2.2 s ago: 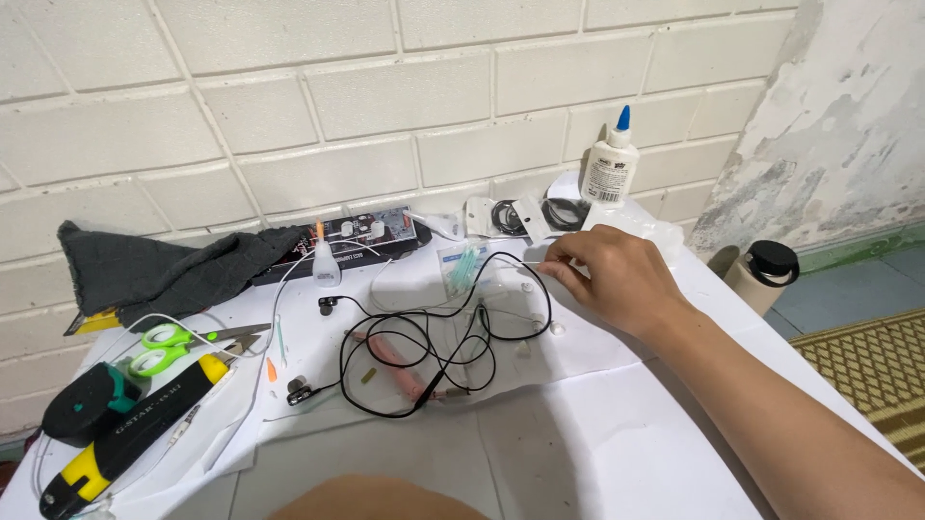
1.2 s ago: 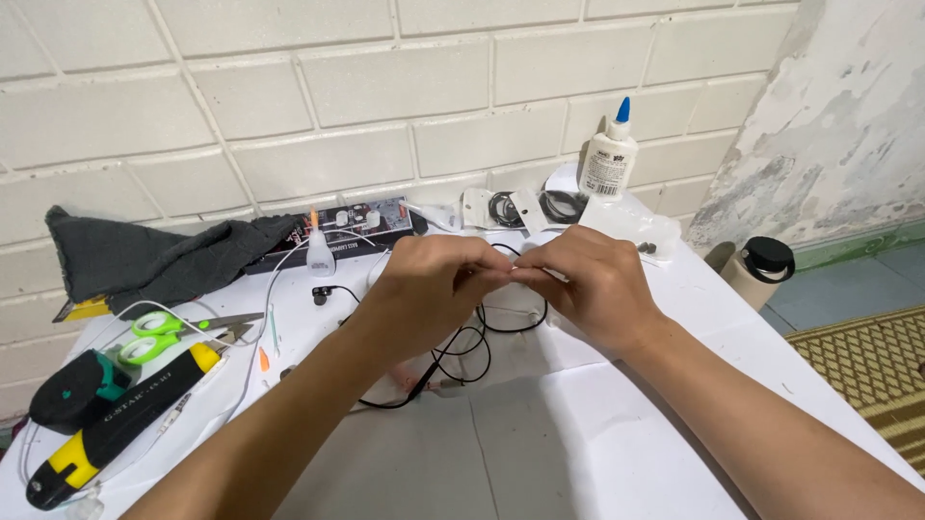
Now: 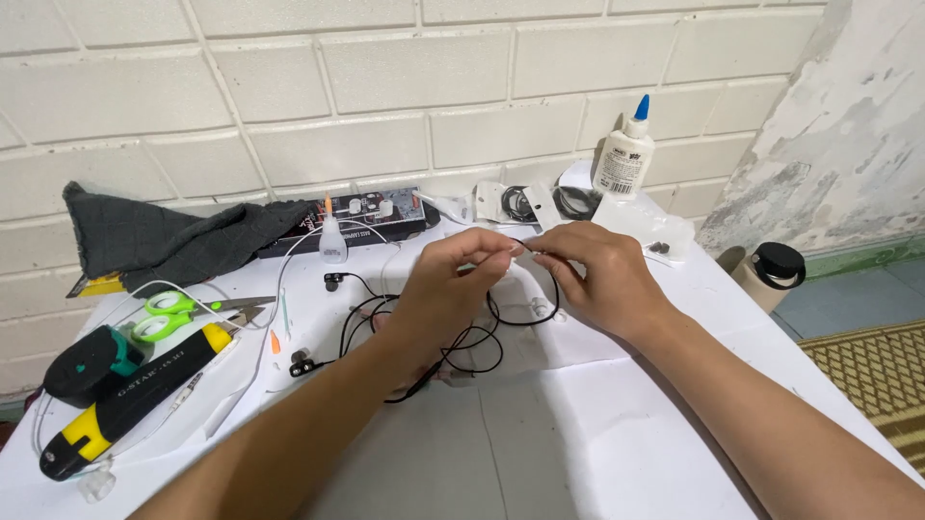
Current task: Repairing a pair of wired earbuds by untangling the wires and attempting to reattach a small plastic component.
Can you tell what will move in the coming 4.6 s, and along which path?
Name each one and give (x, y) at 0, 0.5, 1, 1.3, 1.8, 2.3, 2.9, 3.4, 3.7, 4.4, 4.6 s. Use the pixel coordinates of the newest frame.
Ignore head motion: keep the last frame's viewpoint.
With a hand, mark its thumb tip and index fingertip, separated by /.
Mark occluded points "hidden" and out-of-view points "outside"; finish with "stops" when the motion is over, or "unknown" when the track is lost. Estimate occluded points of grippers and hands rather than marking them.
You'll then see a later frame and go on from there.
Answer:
white earbud housing: hidden hidden hidden hidden hidden (531, 251) (560, 246) (566, 253) (566, 254) (572, 247) (573, 246)
short white wire piece: (512, 247) (452, 259) (442, 251) (454, 257) (450, 255) (480, 250) (518, 244) (523, 241) (521, 239) hidden hidden
left hand: (509, 254)/(516, 244) (491, 265)/(491, 251) (476, 241)/(481, 242) (491, 260)/(493, 249) (488, 258)/(490, 251) (491, 260)/(499, 240) (525, 249)/(533, 237) (529, 238)/(539, 236) (525, 235)/(535, 238) (521, 236)/(525, 229) (509, 232)/(515, 235)
right hand: (538, 255)/(528, 247) (530, 275)/(519, 259) (496, 311)/(478, 301) (505, 304)/(497, 290) (488, 311)/(477, 302) (542, 258)/(538, 235) (574, 257)/(559, 235) (579, 264)/(565, 242) (579, 261)/(562, 245) (586, 252)/(568, 238) (587, 254)/(569, 237)

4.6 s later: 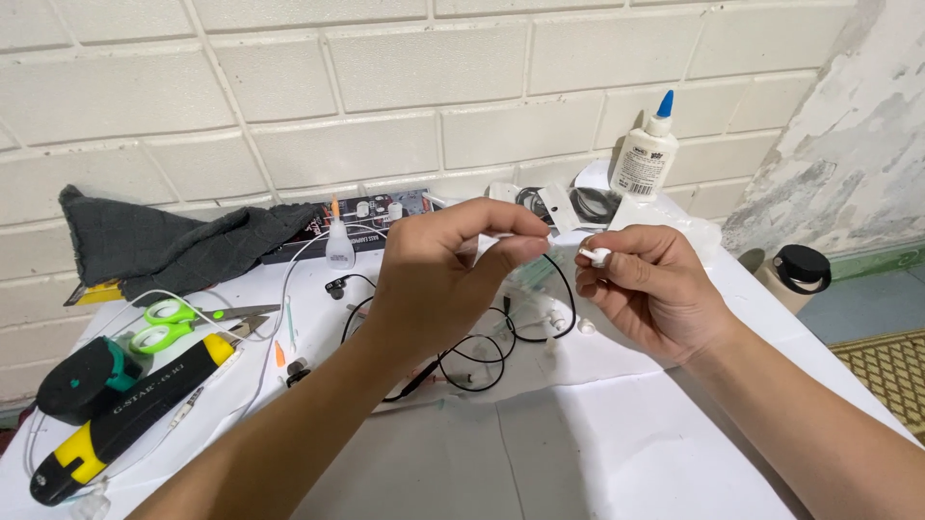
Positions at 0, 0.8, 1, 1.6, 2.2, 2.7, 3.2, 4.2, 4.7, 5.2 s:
white earbud housing: (597, 256) (599, 257) (599, 257) (602, 257) (601, 258) (607, 263) (608, 272) (601, 276) stops
short white wire piece: hidden hidden hidden hidden (519, 245) (538, 257) (537, 253) (546, 262) stops
left hand: (533, 242)/(538, 245) (516, 222)/(505, 278) (530, 237)/(532, 264) (528, 240)/(565, 202) (547, 250)/(556, 250) (568, 254)/(575, 262) (563, 254)/(570, 256) (572, 260)/(580, 264) (569, 262)/(575, 260) (573, 269)/(580, 264)
right hand: (613, 264)/(593, 245) (617, 265)/(597, 245) (618, 265)/(595, 246) (621, 262)/(598, 243) (620, 264)/(596, 247) (616, 269)/(602, 252) (614, 284)/(606, 260) (603, 297)/(602, 265) stops

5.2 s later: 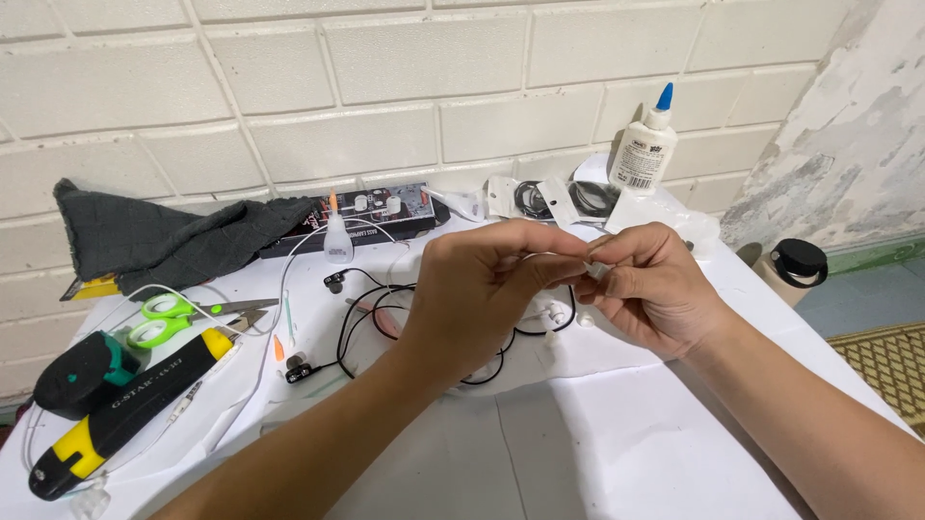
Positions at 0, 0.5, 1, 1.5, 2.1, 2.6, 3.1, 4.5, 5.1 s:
white earbud housing: (597, 269) (599, 264) (590, 239) (564, 260) hidden hidden hidden (622, 274) (617, 288)
long white earphone cable: (280, 289) (280, 289) (280, 289) (280, 289) (280, 289) (280, 289) (152, 295) (271, 273) (290, 277)
left hand: (573, 260)/(580, 255) (555, 252)/(582, 250) (524, 269)/(533, 264) (526, 267)/(528, 263) (536, 271)/(537, 269) (543, 296)/(550, 265) (432, 220)/(442, 204) (561, 251)/(599, 242) (567, 270)/(571, 269)
right hand: (597, 292)/(596, 255) (611, 278)/(599, 252) (596, 242)/(576, 229) (572, 253)/(558, 243) (546, 298)/(528, 291) (544, 286)/(540, 295) (539, 291)/(538, 298) (649, 272)/(613, 274) (635, 293)/(605, 279)

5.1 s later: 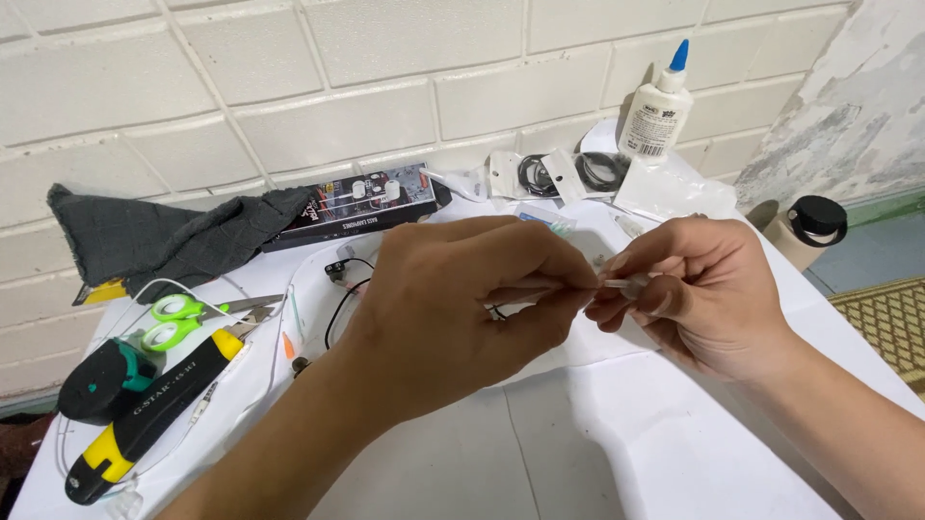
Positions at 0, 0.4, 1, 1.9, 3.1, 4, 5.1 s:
white earbud housing: (627, 286) (626, 290) (641, 299) (640, 303) (642, 309) (643, 311) (696, 313)
left hand: (573, 282)/(578, 285) (556, 279)/(569, 291) (587, 302)/(594, 296) (586, 306)/(595, 303) (583, 314)/(593, 307) (575, 321)/(593, 312) (570, 274)/(568, 294)
right hand: (646, 295)/(614, 274) (647, 302)/(611, 283) (670, 310)/(623, 285) (646, 316)/(627, 291) (651, 329)/(635, 298) (682, 322)/(632, 296) (743, 306)/(678, 302)

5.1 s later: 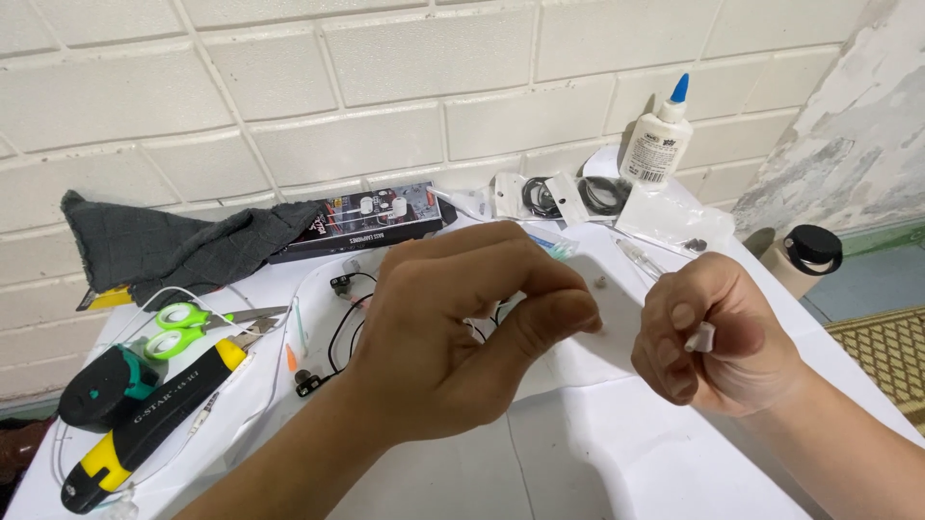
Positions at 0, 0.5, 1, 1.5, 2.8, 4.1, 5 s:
white earbud housing: (701, 338) (699, 324) (677, 305) (677, 305) (658, 317) (652, 316) (625, 296)
left hand: (584, 297)/(580, 316) (602, 301)/(651, 282) (597, 300)/(618, 296) (599, 309)/(611, 309) (600, 321)/(603, 316) (589, 297)/(618, 300) (577, 294)/(592, 271)
right hand: (747, 333)/(683, 327) (747, 317)/(698, 312) (705, 326)/(666, 297) (702, 319)/(663, 297) (685, 323)/(635, 311) (672, 326)/(630, 308) (636, 298)/(603, 289)

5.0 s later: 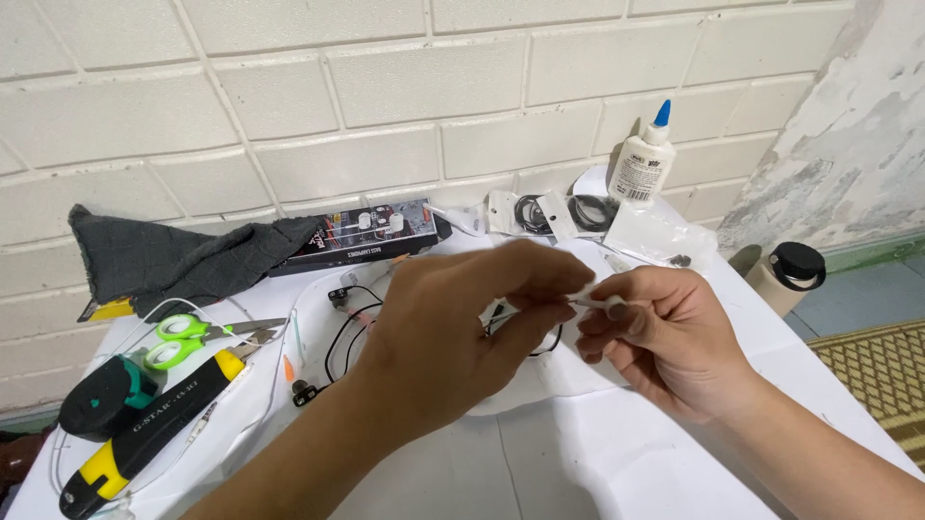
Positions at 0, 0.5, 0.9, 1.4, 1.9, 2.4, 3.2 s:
white earbud housing: (610, 306) (608, 312) (614, 308) (610, 307) (609, 304) (608, 312) (576, 312)
left hand: (562, 302)/(574, 281) (573, 307)/(552, 284) (569, 312)/(546, 287) (575, 305)/(559, 290) (569, 310)/(539, 276) (581, 317)/(534, 286) (552, 309)/(528, 285)
right hand: (620, 308)/(589, 300) (625, 318)/(591, 310) (632, 309)/(595, 300) (626, 312)/(590, 301) (628, 310)/(589, 298) (628, 314)/(584, 313) (588, 332)/(588, 312)

